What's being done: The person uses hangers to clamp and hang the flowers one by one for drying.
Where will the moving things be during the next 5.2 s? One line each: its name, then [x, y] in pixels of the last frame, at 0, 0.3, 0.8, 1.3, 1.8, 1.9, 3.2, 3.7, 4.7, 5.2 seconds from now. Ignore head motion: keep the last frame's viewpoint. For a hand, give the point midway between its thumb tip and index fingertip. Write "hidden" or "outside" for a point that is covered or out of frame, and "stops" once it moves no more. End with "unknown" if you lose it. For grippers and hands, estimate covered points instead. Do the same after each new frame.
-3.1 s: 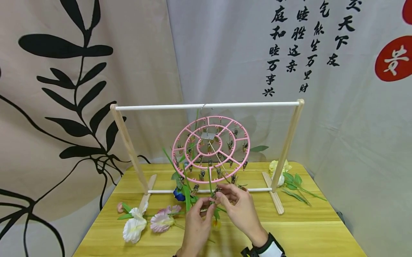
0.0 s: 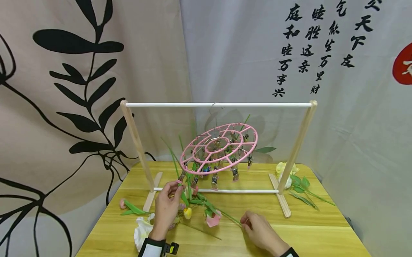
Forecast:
white tulip with green leaves: [209, 205] [211, 204] [214, 202] [223, 203] [229, 202] [232, 205] [219, 212] [225, 213] [228, 214] [232, 213]
left hand: [179, 185] [181, 185] [182, 188] [200, 201] [226, 201] [226, 201] [217, 206] [221, 205] [224, 198] [227, 198]
right hand: [240, 223] [246, 219] [252, 198] [247, 187] [229, 191] [225, 194] [233, 180] [229, 188] [227, 191] [226, 191]

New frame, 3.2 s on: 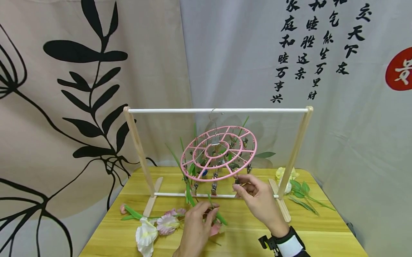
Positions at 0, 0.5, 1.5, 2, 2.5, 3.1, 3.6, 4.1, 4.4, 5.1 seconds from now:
white tulip with green leaves: [218, 215] [224, 216] [228, 217] [231, 216] [231, 215] [239, 208] [235, 199] [235, 194] stops
pink-purple iris: [169, 223] [169, 223] [169, 223] [169, 223] [169, 223] [169, 223] [169, 223] [169, 223] [169, 223] [179, 213]
left hand: [217, 209] [220, 208] [223, 202] [226, 202] [228, 200] [227, 201] [225, 208] [213, 219] [200, 225] [179, 227]
right hand: [232, 183] [228, 191] [226, 194] [225, 194] [224, 194] [227, 188] [229, 188] [237, 195] [236, 210] [225, 231]

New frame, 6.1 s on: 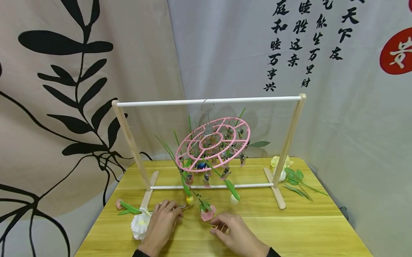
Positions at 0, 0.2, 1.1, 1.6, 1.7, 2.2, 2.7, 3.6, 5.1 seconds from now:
pink-purple iris: hidden hidden [185, 224] [184, 226] [185, 225] [191, 223] [207, 224] [229, 222] [227, 206]
white iris: [140, 225] [140, 225] [156, 202] stops
left hand: [179, 217] [179, 217] [188, 211] [188, 211] [186, 210] [188, 209] [200, 210] [219, 212] [220, 197]
right hand: [206, 228] [205, 224] [209, 206] [211, 198] [215, 194] [236, 174] [240, 155] [231, 165] [221, 182]

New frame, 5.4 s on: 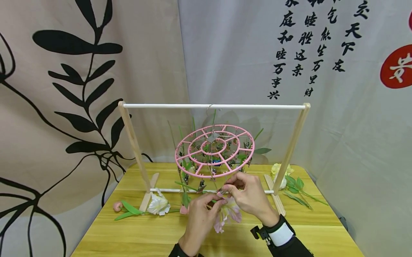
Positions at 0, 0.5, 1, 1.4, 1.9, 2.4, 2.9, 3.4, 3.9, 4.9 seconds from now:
pink-purple iris: [229, 211] [227, 210] [226, 207] [222, 204] [217, 197] [209, 194] [207, 198] [231, 192] stops
left hand: [224, 201] [222, 199] [221, 197] [215, 195] [208, 193] [199, 190] [190, 190] [188, 202] [196, 218] [227, 230]
right hand: [221, 187] [220, 186] [219, 181] [220, 183] [228, 189] [239, 193] [255, 193] [281, 190] [291, 187] [294, 193]

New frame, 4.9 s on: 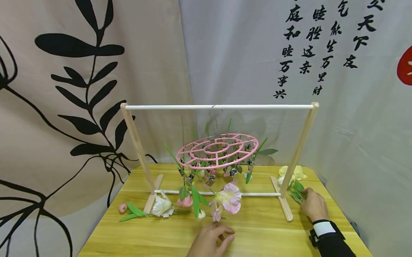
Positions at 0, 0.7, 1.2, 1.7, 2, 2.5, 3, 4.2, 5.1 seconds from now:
white rose with leafy stem: [286, 182] [302, 173] [300, 186] [291, 195] [287, 197] [282, 203] [279, 206] [258, 238] [245, 238]
left hand: [232, 234] [240, 233] [250, 225] [253, 229] [251, 232] [243, 232] [238, 234] [243, 215] [240, 213]
right hand: [302, 196] [297, 191] [282, 197] [271, 206] [266, 207] [268, 207] [248, 222] [251, 200] [240, 188]

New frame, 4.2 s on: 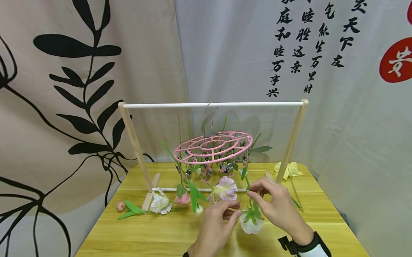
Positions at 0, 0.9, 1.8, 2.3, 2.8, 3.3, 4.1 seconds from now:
white rose with leafy stem: [252, 223] [240, 225] [228, 221] [227, 218] [227, 216] [228, 215] [220, 213]
left hand: [239, 208] [236, 206] [221, 202] [220, 199] [220, 196] [221, 196] [213, 196]
right hand: [246, 193] [235, 181] [220, 172] [220, 172] [219, 173] [218, 173] [215, 175]

